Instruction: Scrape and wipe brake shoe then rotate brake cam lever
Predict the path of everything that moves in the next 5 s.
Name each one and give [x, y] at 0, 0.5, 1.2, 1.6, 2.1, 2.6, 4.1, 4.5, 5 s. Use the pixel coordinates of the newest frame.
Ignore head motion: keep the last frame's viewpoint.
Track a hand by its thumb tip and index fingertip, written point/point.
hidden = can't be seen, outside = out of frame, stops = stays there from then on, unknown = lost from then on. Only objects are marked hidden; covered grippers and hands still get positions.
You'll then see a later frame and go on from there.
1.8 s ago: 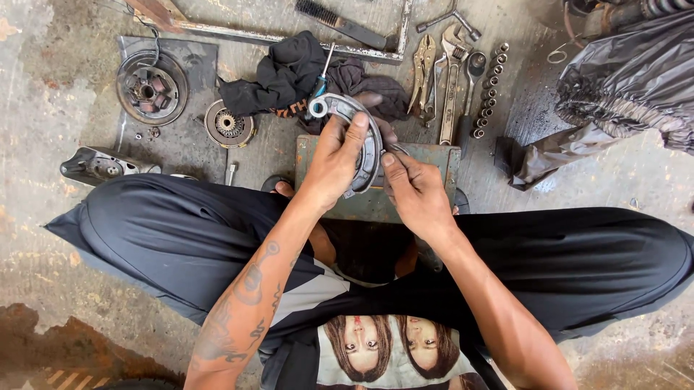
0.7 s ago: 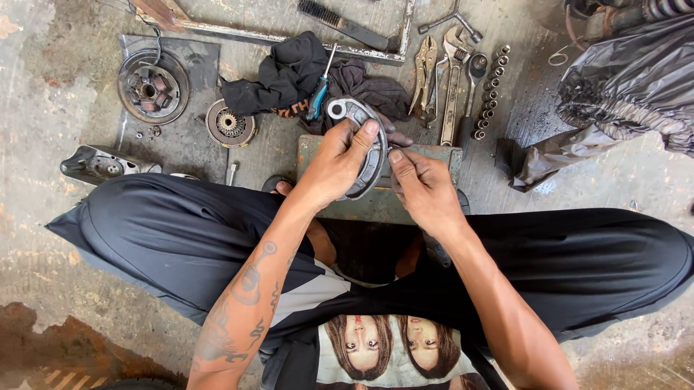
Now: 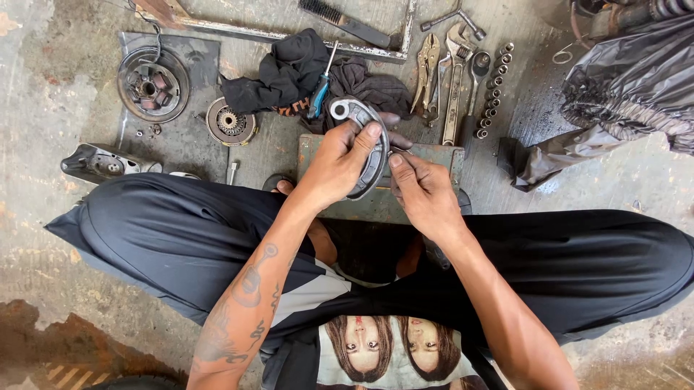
curved metal brake shoe: [375, 143] [377, 146] [380, 145] [382, 145] [378, 147] [372, 144] [380, 158] [346, 129] [313, 111]
long black-handled screwdriver: [427, 232] [429, 239] [422, 233] [423, 239] [429, 239] [430, 236] [427, 236] [423, 190] [409, 186]
left hand: [382, 129]/[404, 125] [386, 128]/[404, 129] [383, 131]/[399, 128] [390, 132]/[405, 121] [384, 136]/[403, 128] [373, 125]/[388, 126] [389, 157]/[400, 136] [344, 113]/[351, 118] [296, 86]/[318, 93]
right hand: [400, 155]/[395, 191] [399, 154]/[398, 194] [400, 150]/[396, 191] [402, 153]/[398, 191] [396, 159]/[395, 195] [406, 152]/[396, 185] [394, 155]/[378, 166] [451, 122]/[423, 119] [415, 126]/[404, 135]

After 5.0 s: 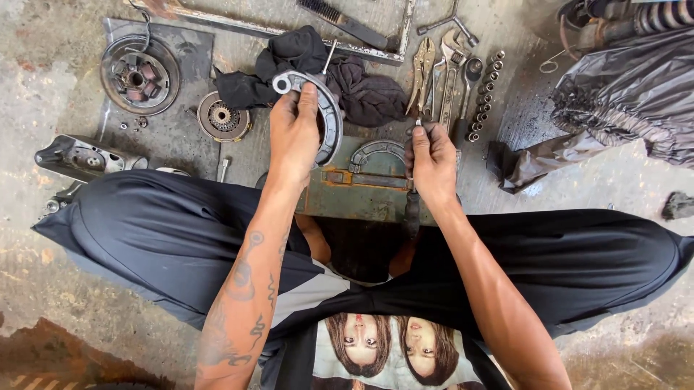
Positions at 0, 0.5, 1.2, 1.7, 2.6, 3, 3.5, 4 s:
curved metal brake shoe: [324, 109] [270, 94] [259, 83] [269, 98] [332, 88] [276, 86] [245, 82] [259, 83]
long black-handled screwdriver: [414, 186] [400, 184] stops
blue-handled screwdriver: [326, 67] [326, 67] [317, 76] [326, 83] [484, 180] [464, 197] [505, 209] [505, 209]
left hand: [309, 83]/[329, 91] [238, 75]/[256, 62] [234, 68]/[254, 67] [251, 83]/[260, 92] [323, 57]/[324, 70] [243, 61]/[258, 72] [213, 68]/[230, 73] [230, 74]/[246, 76]
right hand: [420, 128]/[409, 137] [427, 141]/[435, 142] [310, 82]/[326, 76] [304, 101]/[339, 98] [468, 197]/[478, 207] [467, 190]/[479, 200] [320, 97]/[331, 65] [355, 72]/[374, 58]

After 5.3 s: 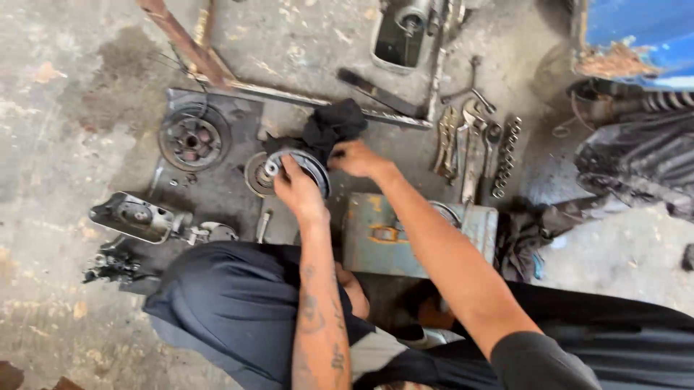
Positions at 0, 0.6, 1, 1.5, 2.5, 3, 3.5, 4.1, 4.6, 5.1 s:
curved metal brake shoe: [306, 166] [352, 153] [370, 162] [387, 170] [411, 176] [438, 188] [423, 188] [415, 188] [426, 187] [411, 187]
black rag with orange lettering: [329, 132] [502, 144] [437, 206] [421, 196] [433, 208] [454, 213] [434, 219] [430, 206] [430, 194] [427, 240]
left hand: [286, 152]/[291, 153] [339, 143]/[353, 154] [407, 166]/[413, 173] [389, 177]/[388, 166] [423, 178]/[436, 159] [458, 190]/[441, 168] [395, 174]/[423, 165] [392, 185]/[429, 170] [412, 181]/[446, 170] [350, 172]/[393, 148]
right hand: [327, 158]/[331, 153] [609, 155]/[602, 133] [454, 179]/[453, 181] [440, 188]/[447, 169] [424, 189]/[442, 155] [460, 185]/[465, 177] [453, 206]/[456, 188] [439, 199]/[453, 164] [422, 198]/[464, 162] [421, 221]/[436, 192]

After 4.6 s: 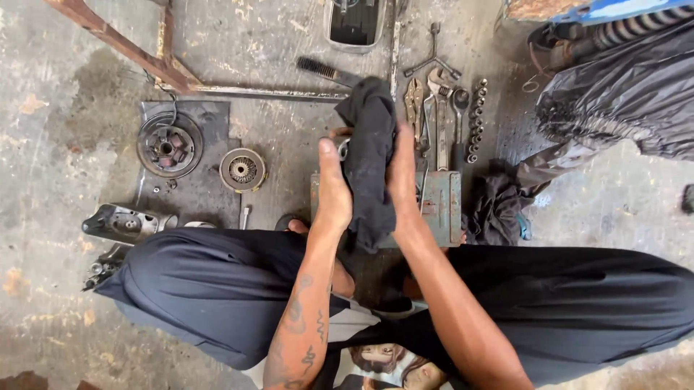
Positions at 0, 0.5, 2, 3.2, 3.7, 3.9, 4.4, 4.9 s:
curved metal brake shoe: [344, 151] [337, 155] [332, 168] [322, 151] [333, 155] [339, 168] [340, 149] [343, 170]
black rag with orange lettering: [369, 163] [385, 210] [378, 190] [367, 180] [372, 179] [396, 183] [392, 177] [372, 173]
left hand: [321, 145]/[366, 133] [273, 148]/[313, 119] [296, 154]/[329, 156] [315, 146]/[338, 145] [317, 145]/[340, 145] [300, 150]/[332, 143] [329, 149]/[350, 156] [345, 151]/[363, 152]
right hand: [357, 166]/[390, 125] [372, 192]/[386, 162] [374, 169]/[385, 144] [389, 185]/[381, 177] [396, 177]/[385, 166] [397, 180]/[389, 170] [402, 171]/[399, 169] [387, 165]/[381, 146]

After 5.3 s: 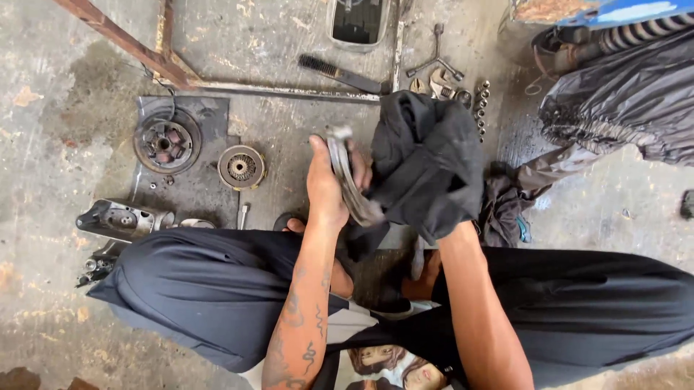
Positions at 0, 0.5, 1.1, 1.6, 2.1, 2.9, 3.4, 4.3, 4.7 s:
curved metal brake shoe: [347, 182] [302, 151] [352, 166] [344, 173] [335, 174] [300, 209] [329, 167] [329, 178] [307, 177]
curved metal brake shoe: hidden [398, 177] [398, 177] [398, 177] [398, 177] [398, 177] [398, 177] [398, 177] [423, 151]
long black-handled screwdriver: [419, 249] [419, 249] [419, 249] [419, 249] [419, 249] [421, 222] [453, 196] [426, 184] [453, 184]
black rag with orange lettering: [426, 165] [341, 201] [382, 193] [370, 173] [406, 153] [316, 158] [354, 180] [350, 190] [341, 180]
left hand: [312, 139]/[356, 150] [288, 148]/[308, 152] [361, 144]/[349, 130] [331, 148]/[346, 137] [309, 140]/[345, 142] [309, 155]/[312, 152] [346, 150]/[313, 141] [329, 167]/[309, 155] [315, 148]/[306, 143]
right hand: [389, 153]/[391, 137] [335, 215]/[340, 172] [325, 194]/[329, 159] [303, 187]/[307, 157] [350, 141]/[355, 115] [410, 216]/[434, 211] [452, 184]/[446, 191] [409, 181]/[420, 184] [434, 172]/[431, 182]

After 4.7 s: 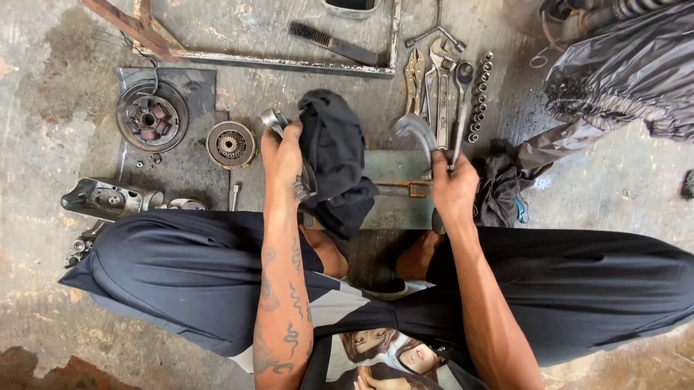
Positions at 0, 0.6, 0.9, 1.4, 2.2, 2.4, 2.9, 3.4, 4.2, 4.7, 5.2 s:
curved metal brake shoe: [298, 157] [340, 173] [340, 173] [346, 180] [303, 171] [287, 169] [70, 51] [195, 198] [207, 183] [202, 179] [201, 185]
curved metal brake shoe: [421, 130] [336, 116] [325, 109] [337, 114] [308, 108] [279, 103] outside [180, 182] [182, 183] [173, 181] [175, 181]
long black-handled screwdriver: [451, 165] [385, 156] [374, 141] [376, 140] [362, 153] [315, 137] outside [136, 174] [192, 170] [182, 155] [158, 115]
black rag with orange lettering: [334, 160] [366, 124] [360, 120] [364, 133] [369, 126] [369, 79] [141, 22] [210, 180] [236, 185] [232, 173] [237, 120]
left hand: [307, 125]/[297, 121] [371, 140]/[350, 131] [358, 126]/[345, 118] [369, 138]/[353, 122] [335, 130]/[327, 121] [310, 118]/[303, 112] [116, 5]/[99, 6] [206, 169]/[210, 176] [215, 180]/[202, 187] [215, 181]/[187, 187] [226, 163]/[202, 169]
right hand: [432, 153]/[429, 163] [359, 157]/[368, 162] [367, 145]/[356, 137] [375, 132]/[372, 121] [389, 103]/[387, 122] [387, 75]/[387, 99] [131, 15]/[138, 5] [188, 174]/[211, 176] [225, 173]/[243, 165] [219, 157]/[241, 158] [243, 104]/[260, 118]

